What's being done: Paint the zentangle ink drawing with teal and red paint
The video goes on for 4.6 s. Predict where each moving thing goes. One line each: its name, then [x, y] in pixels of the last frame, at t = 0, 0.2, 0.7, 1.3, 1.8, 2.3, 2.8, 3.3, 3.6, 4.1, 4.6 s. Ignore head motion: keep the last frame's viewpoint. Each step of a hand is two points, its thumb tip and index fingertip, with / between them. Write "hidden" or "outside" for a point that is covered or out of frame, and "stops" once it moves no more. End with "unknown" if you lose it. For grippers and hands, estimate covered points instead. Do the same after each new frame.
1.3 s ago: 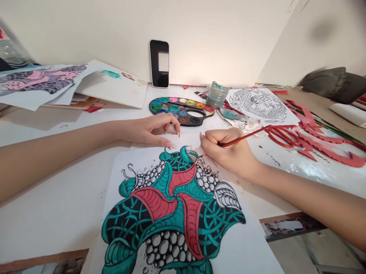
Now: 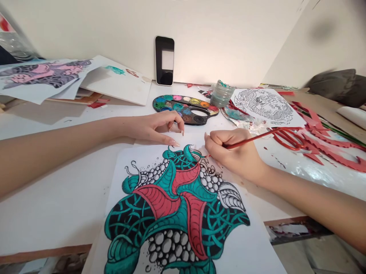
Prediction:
thin red paintbrush: [239, 143] [240, 143] [240, 142] [231, 138] stops
right hand: [205, 142]/[227, 157] [206, 141]/[229, 153] [203, 138]/[227, 154] [189, 140]/[215, 153] [193, 137]/[216, 153] [189, 138]/[218, 151] [190, 133]/[217, 149] [188, 138]/[216, 149] [189, 138]/[216, 149] [187, 139]/[212, 153] [187, 139]/[214, 153]

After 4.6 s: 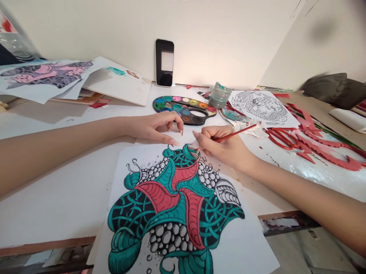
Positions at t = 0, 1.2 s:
right hand: [185, 138]/[211, 151] [191, 134]/[220, 146]

